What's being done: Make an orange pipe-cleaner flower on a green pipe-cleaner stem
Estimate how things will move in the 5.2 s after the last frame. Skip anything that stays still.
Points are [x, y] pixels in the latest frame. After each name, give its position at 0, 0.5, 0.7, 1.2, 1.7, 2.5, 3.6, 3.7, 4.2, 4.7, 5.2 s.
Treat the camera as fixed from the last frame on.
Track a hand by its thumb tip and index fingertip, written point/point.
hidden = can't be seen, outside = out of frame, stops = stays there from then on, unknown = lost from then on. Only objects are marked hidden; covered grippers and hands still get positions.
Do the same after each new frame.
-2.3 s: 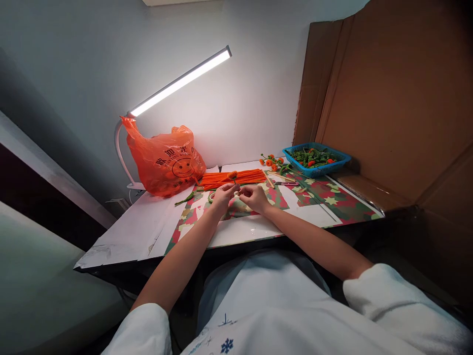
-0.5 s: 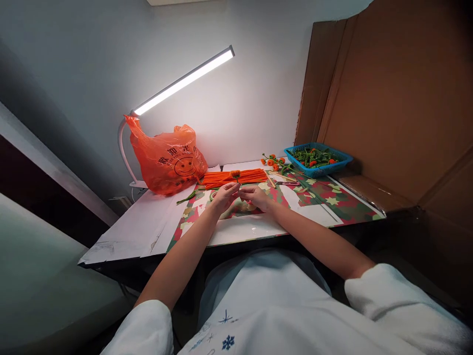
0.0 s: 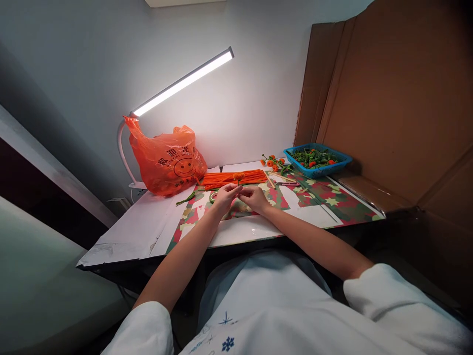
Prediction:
orange pipe-cleaner flower with green stem: [238, 178] [241, 178] [238, 183] [238, 190] [237, 192] [238, 193] [238, 190] [238, 190] [242, 191] [237, 186] [236, 189]
left hand: [243, 187]/[238, 190] [238, 181]/[240, 186] [237, 186]/[241, 180] [244, 198]/[243, 184] [245, 200]/[244, 187] [245, 199]/[243, 194] [243, 196]/[242, 185] [244, 197]/[243, 186] [248, 200]/[247, 189] [243, 188]/[240, 183] [244, 192]/[241, 192]
right hand: [238, 195]/[243, 201] [236, 193]/[246, 199] [236, 194]/[244, 201] [239, 195]/[240, 202] [240, 194]/[239, 200] [241, 195]/[243, 202] [240, 194]/[240, 197] [240, 193]/[241, 198] [242, 190]/[245, 197] [243, 188]/[244, 192] [247, 187]/[245, 191]

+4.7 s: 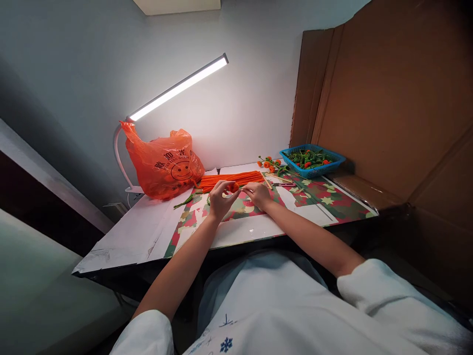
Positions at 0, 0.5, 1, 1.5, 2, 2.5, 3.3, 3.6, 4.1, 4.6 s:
left hand: [240, 190]/[237, 184] [241, 193]/[238, 193] [239, 190]/[237, 188] [240, 191]/[237, 192] [227, 181]/[232, 179] [237, 188]/[236, 181] [236, 187]/[237, 191] [236, 186]/[236, 192] [242, 192]/[239, 195] [240, 189]/[240, 188]

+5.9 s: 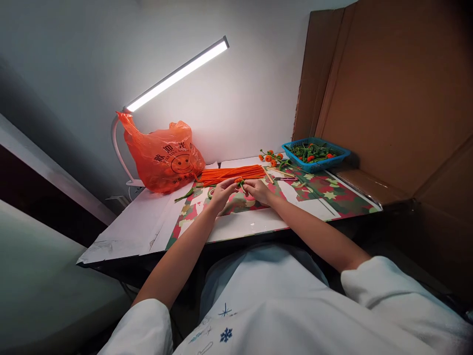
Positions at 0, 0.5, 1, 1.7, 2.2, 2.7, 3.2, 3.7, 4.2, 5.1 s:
left hand: [239, 184]/[239, 180] [241, 184]/[242, 183] [241, 183]/[239, 180] [237, 185]/[237, 188] [238, 188]/[238, 192] [238, 192]/[241, 194] [238, 187]/[238, 189] [242, 186]/[239, 187] [242, 183]/[240, 186] [238, 180]/[238, 183]

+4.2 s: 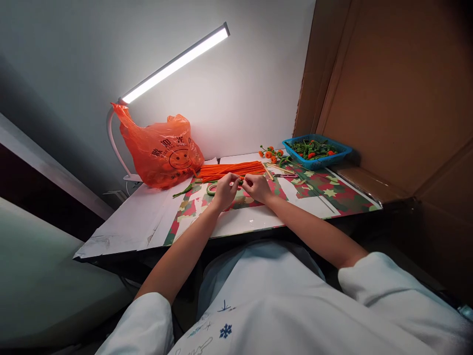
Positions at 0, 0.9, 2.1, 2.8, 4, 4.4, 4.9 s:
orange pipe-cleaner flower with green stem: [239, 180] [239, 177] [239, 179] [239, 178] [244, 189] [243, 191] [248, 193]
left hand: [241, 179]/[239, 182] [237, 176]/[238, 179] [234, 175]/[238, 176] [237, 179]/[236, 175] [245, 183]/[246, 184] [245, 184]/[248, 188] [247, 185]/[250, 187]
right hand: [244, 183]/[248, 187] [241, 179]/[242, 187] [248, 172]/[247, 183] [246, 174]/[246, 174] [242, 174]/[241, 177] [244, 177]/[242, 180] [243, 180]/[247, 183]

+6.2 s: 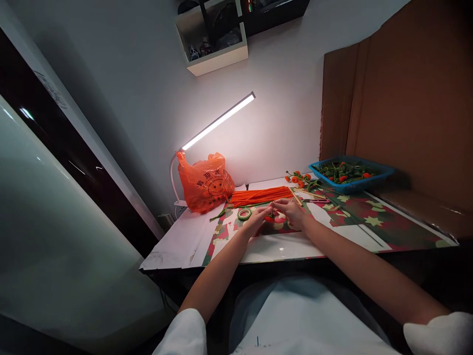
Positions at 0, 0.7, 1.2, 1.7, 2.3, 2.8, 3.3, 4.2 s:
orange pipe-cleaner flower with green stem: [271, 217] [275, 221] [273, 218] [264, 203] [211, 162] [200, 162] hidden hidden
left hand: [274, 209]/[277, 215] [275, 212]/[278, 218] [274, 210]/[278, 215] [267, 202]/[264, 198] [214, 163]/[209, 162] [206, 162]/[198, 162] [206, 160]/[201, 156] [250, 201]/[252, 201]
right hand: [271, 204]/[273, 208] [272, 204]/[273, 207] [273, 203]/[278, 205] [273, 198]/[271, 192] [275, 199]/[271, 202] [273, 200]/[270, 203] [273, 200]/[270, 203] [289, 195]/[287, 196]

